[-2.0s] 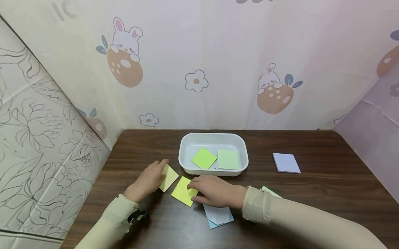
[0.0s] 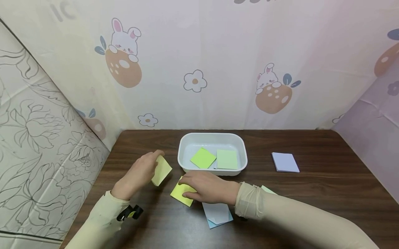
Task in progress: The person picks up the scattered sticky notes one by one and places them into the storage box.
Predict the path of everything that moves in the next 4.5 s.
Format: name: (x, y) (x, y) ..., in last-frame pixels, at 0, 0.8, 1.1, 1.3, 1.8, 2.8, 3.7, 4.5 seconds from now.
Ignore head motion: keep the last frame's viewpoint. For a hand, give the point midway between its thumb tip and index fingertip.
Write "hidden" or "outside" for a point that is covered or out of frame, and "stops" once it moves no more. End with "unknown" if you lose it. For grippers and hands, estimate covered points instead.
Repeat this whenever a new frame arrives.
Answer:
pale yellow sticky note pad: (160, 170) (160, 167) (161, 165) (162, 165) (167, 162) (173, 159) (180, 155) (185, 153)
left hand: (165, 161) (166, 157) (166, 156) (167, 155) (173, 152) (179, 149) (185, 144) (191, 144)
right hand: (186, 191) (188, 190) (188, 189) (188, 188) (189, 187) (195, 186) (198, 182) (203, 180)

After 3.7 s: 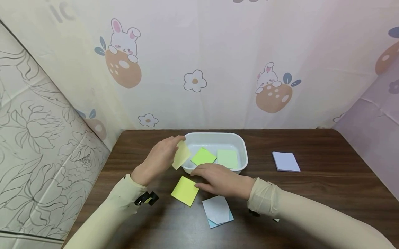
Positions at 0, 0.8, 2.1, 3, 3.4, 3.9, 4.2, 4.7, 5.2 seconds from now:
pale yellow sticky note pad: (180, 155) (185, 153) (190, 150) (199, 153) (199, 156) stops
left hand: (186, 144) (191, 144) (196, 141) (205, 144) (206, 146) stops
right hand: (199, 182) (203, 179) (208, 177) (211, 174) stops

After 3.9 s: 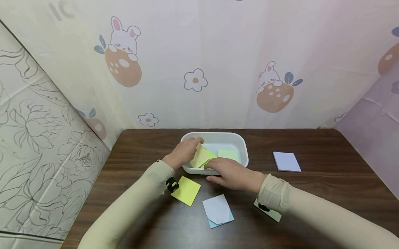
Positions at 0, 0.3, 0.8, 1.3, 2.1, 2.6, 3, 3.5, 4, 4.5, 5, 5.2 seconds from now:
left hand: (205, 146) (207, 147) (208, 148) (208, 147) (205, 152) (209, 155) (216, 157) (221, 160) (225, 162) (230, 167) (235, 171) (237, 173)
right hand: (212, 175) (212, 175) (212, 174) (211, 173) (214, 172) (217, 171) (222, 168) (229, 166) (235, 164) (241, 162) (247, 160) (250, 159)

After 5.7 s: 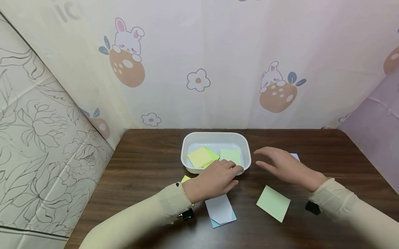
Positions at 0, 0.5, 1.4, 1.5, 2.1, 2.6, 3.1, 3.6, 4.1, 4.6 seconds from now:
lavender sticky note pad: (293, 158) (293, 158) (293, 158) (289, 162) (291, 164) (289, 165) (289, 166) (286, 165) stops
left hand: (246, 177) (252, 184) (260, 191) (260, 192) (260, 195) (259, 195) (261, 194) (262, 192) (263, 189) (264, 187)
right hand: (262, 158) (273, 157) (287, 157) (288, 157) (288, 160) (289, 162) (292, 156) (289, 155) (287, 154) (285, 155)

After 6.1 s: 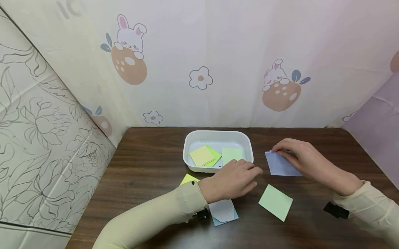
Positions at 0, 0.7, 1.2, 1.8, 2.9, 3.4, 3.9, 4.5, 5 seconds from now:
lavender sticky note pad: (282, 164) (276, 162) (268, 162) (260, 162) (250, 157) (244, 154) (240, 153) (237, 156) (235, 157)
left hand: (266, 179) (260, 176) (254, 174) (248, 170) (238, 165) (235, 164) (231, 161) (228, 160) (227, 160)
right hand: (284, 154) (277, 153) (269, 152) (262, 153) (253, 148) (248, 146) (243, 145) (238, 149) (236, 149)

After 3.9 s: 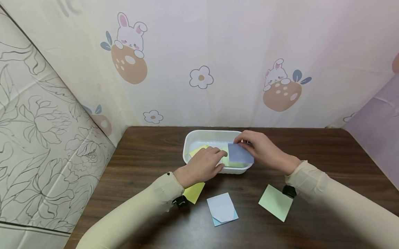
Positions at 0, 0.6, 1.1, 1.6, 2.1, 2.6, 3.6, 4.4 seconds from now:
lavender sticky note pad: (241, 154) (237, 156) (235, 157) stops
right hand: (244, 145) (238, 149) (236, 149) (236, 151) (236, 151) (234, 152) stops

